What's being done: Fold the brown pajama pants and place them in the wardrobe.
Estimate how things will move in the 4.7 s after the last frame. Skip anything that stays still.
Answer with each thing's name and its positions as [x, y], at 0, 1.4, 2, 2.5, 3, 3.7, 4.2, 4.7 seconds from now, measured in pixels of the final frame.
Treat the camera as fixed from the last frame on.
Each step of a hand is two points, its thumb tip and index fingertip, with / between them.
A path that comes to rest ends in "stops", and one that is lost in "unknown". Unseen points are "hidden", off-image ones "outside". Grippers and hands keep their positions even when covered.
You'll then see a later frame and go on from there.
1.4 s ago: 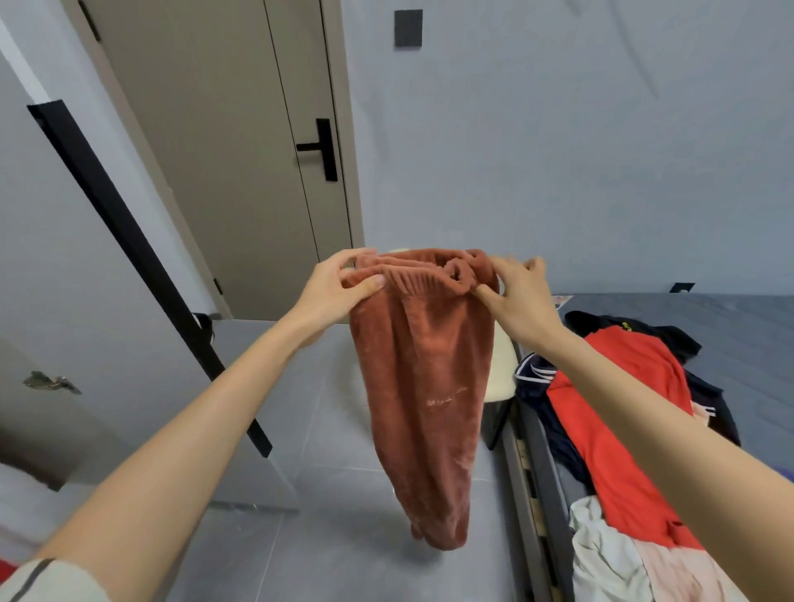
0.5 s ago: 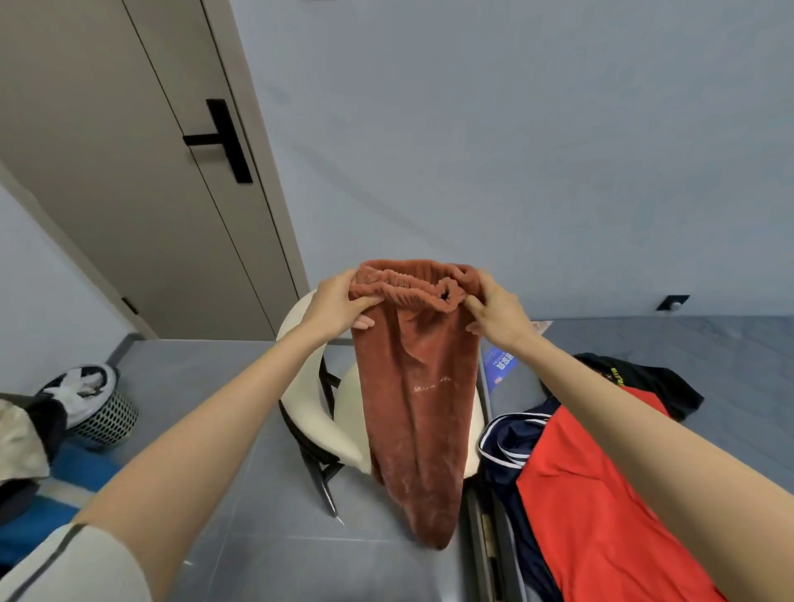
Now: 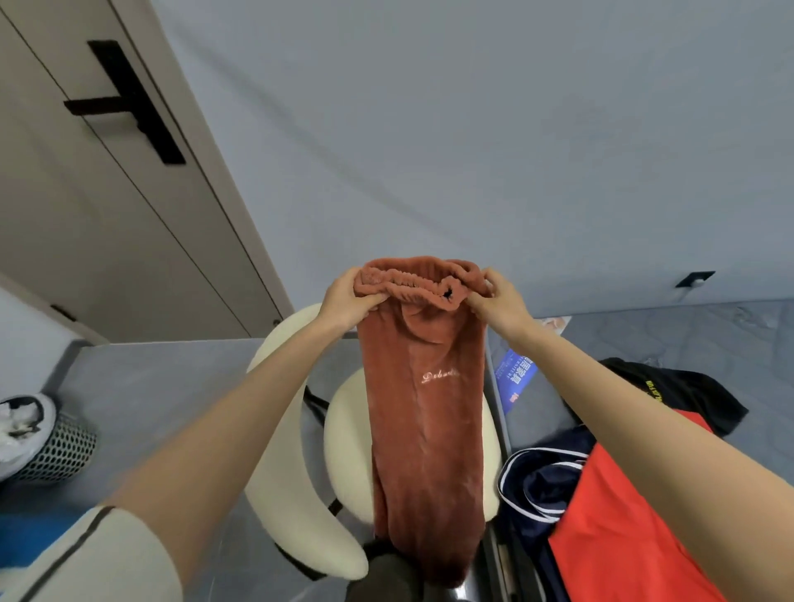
brown fleece pajama pants: [426, 410] [425, 412] [424, 412] [423, 419] [423, 393] [422, 415] [423, 431] [424, 433]
left hand: [387, 294]/[378, 277] [399, 377]/[375, 357] [418, 377]/[408, 356] [400, 378]/[397, 354] [402, 341]/[396, 328] [383, 392]/[394, 378] [412, 394]/[413, 376] [406, 396]/[409, 380]
right hand: [460, 292]/[468, 290] [445, 378]/[471, 352] [431, 378]/[431, 359] [442, 375]/[442, 358] [443, 338]/[441, 330] [457, 387]/[446, 369] [442, 407]/[434, 379] [443, 402]/[433, 383]

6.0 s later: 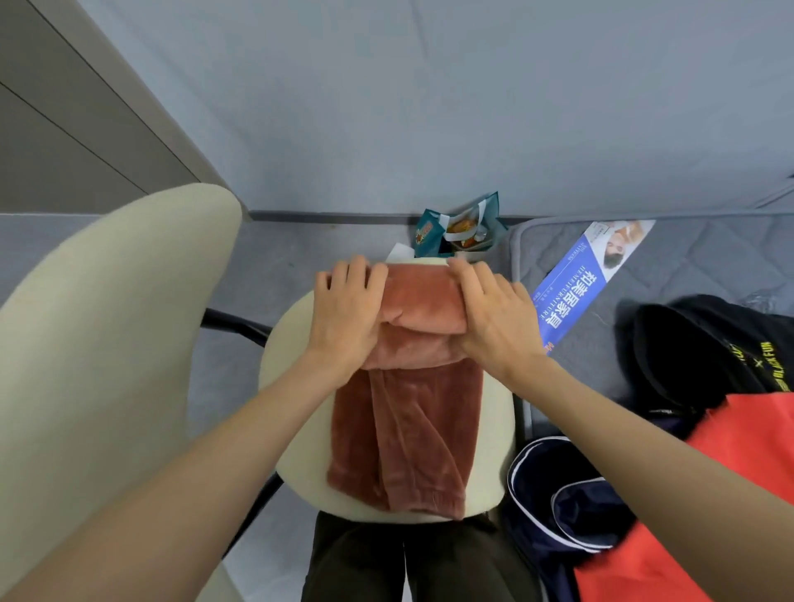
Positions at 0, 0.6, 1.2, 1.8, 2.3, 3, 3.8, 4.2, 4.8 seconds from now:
brown fleece pajama pants: [409, 379] [411, 432] [410, 423] [446, 445] outside hidden hidden hidden hidden
left hand: [375, 309]/[374, 277] [377, 382]/[356, 364] [398, 410]/[340, 391] [388, 454]/[319, 392] unknown
right hand: [470, 329]/[455, 266] [483, 418]/[489, 409] [423, 420]/[463, 419] [488, 481]/[564, 422] unknown

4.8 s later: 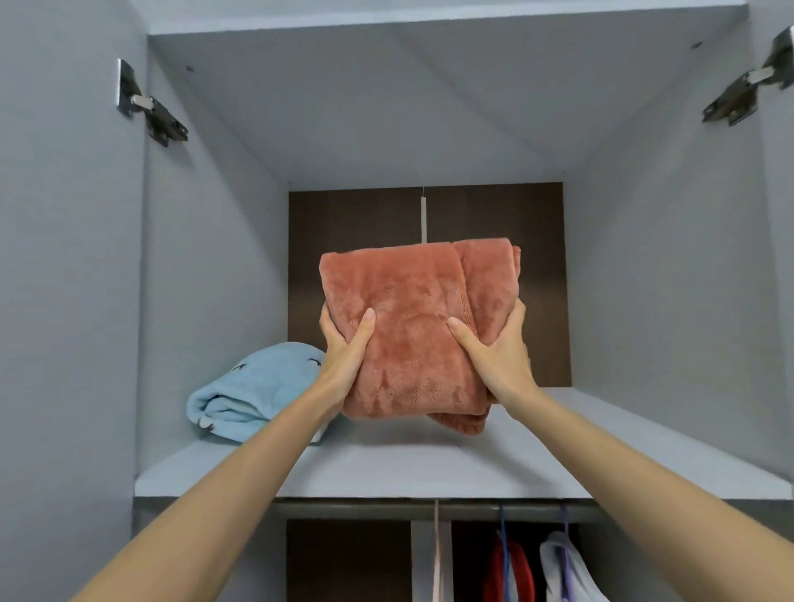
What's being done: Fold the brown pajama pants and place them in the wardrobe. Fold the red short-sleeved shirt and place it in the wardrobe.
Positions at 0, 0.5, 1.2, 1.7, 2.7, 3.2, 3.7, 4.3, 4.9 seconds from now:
brown fleece pajama pants: [419, 330] [399, 386] [402, 404] [406, 393] [406, 393] [406, 393] hidden hidden hidden
left hand: [374, 307]/[333, 297] [365, 349]/[335, 333] [385, 358]/[393, 360] [396, 345]/[398, 330] outside/[539, 594] unknown
right hand: [447, 317]/[498, 290] [421, 358]/[476, 335] [426, 367]/[414, 361] [455, 357]/[446, 345] outside unknown

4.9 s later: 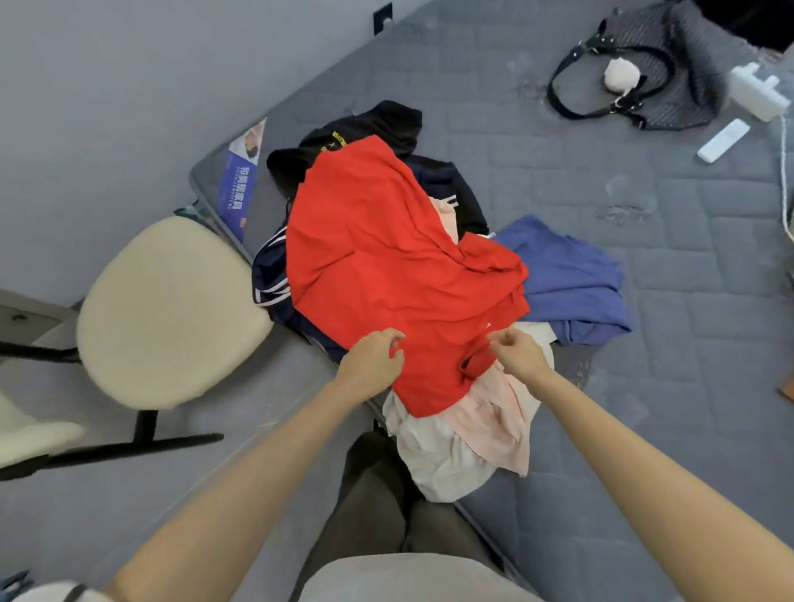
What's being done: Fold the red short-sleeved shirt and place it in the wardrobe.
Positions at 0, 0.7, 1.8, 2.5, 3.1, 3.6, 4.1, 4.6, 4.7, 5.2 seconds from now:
red short-sleeved polo shirt: [397, 273] [391, 266] [471, 507] outside outside [721, 575] [648, 517] [632, 505] [634, 499] [620, 501]
left hand: [400, 348]/[405, 333] [447, 404]/[444, 366] outside/[419, 573] outside outside [686, 410]/[683, 391] [558, 427]/[549, 430] [552, 404]/[546, 415] [548, 399]/[539, 407] [537, 409]/[512, 408]
right hand: [496, 347]/[488, 340] [483, 312]/[489, 314] [565, 484]/[578, 490] outside outside outside [663, 459]/[660, 432] [623, 408]/[624, 403] [635, 398]/[634, 392] [575, 394]/[569, 374]

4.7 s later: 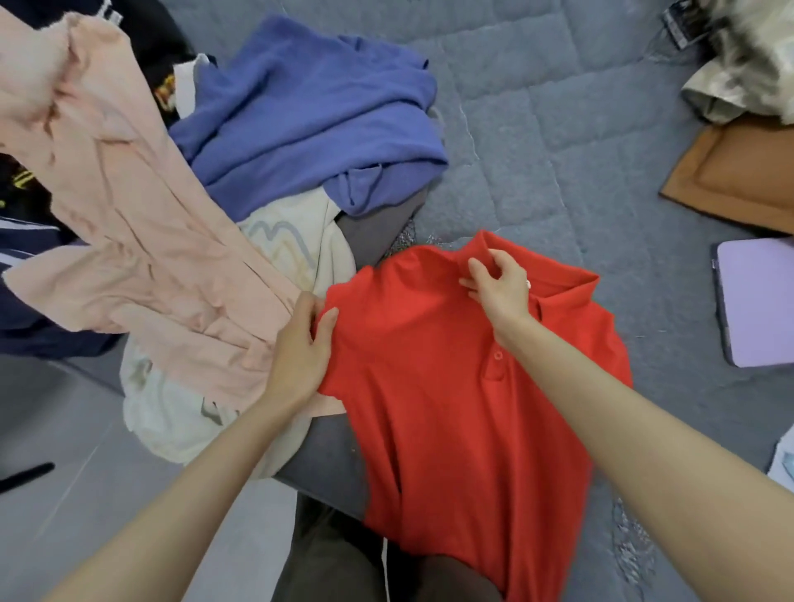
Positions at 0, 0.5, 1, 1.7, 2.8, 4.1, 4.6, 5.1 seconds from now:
red short-sleeved polo shirt: [471, 410] [459, 415] [431, 423] [466, 441] [547, 448] [479, 426] [475, 413] [500, 416]
left hand: [331, 307]/[322, 324] [342, 324]/[319, 330] [337, 338]/[326, 342] [460, 411]/[468, 396] [611, 378]/[634, 351] [414, 332]/[416, 302] [429, 330]/[421, 264] [437, 267]/[445, 251]
right hand: [472, 263]/[472, 255] [387, 285]/[377, 257] [352, 288]/[355, 278] [495, 321]/[484, 303] [716, 444]/[729, 456] [555, 396]/[551, 368] [535, 363]/[574, 311] [614, 332]/[614, 331]

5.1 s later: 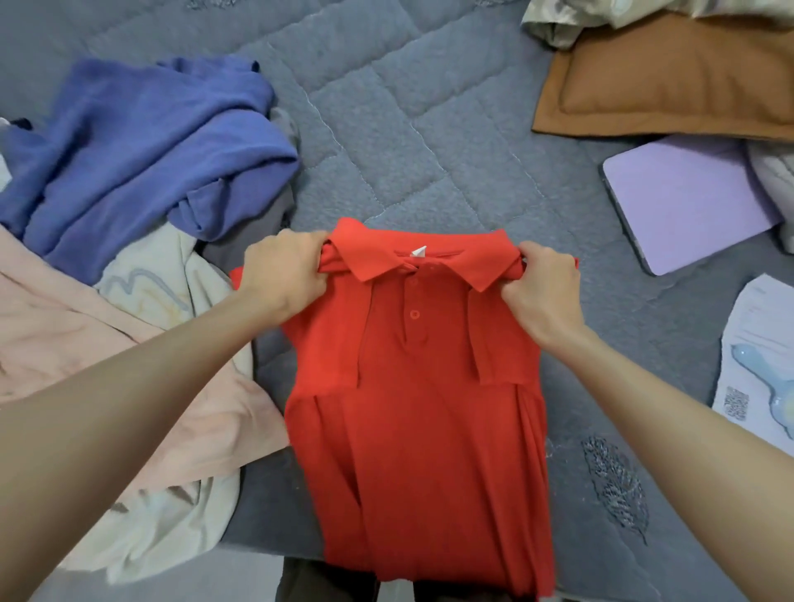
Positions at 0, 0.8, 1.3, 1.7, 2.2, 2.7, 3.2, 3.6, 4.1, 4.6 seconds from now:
red short-sleeved polo shirt: [419, 403] [429, 394] [430, 394] [428, 380] [429, 365] [430, 430] [429, 445] [433, 462] [416, 444] [413, 439]
left hand: [318, 267]/[324, 248] [302, 364]/[340, 327] [370, 320]/[345, 277] [380, 317]/[372, 217] [366, 290]/[356, 216] [336, 445]/[379, 390] [348, 520]/[380, 454] [321, 374]/[281, 360] [273, 367]/[255, 366] [458, 411]/[453, 362]
right hand: [516, 279]/[515, 277] [518, 350]/[491, 303] [499, 321]/[514, 294] [480, 312]/[475, 234] [496, 279]/[503, 240] [511, 430]/[498, 394] [534, 490]/[522, 465] [480, 407]/[490, 374] [462, 366]/[466, 352] [544, 387]/[547, 397]

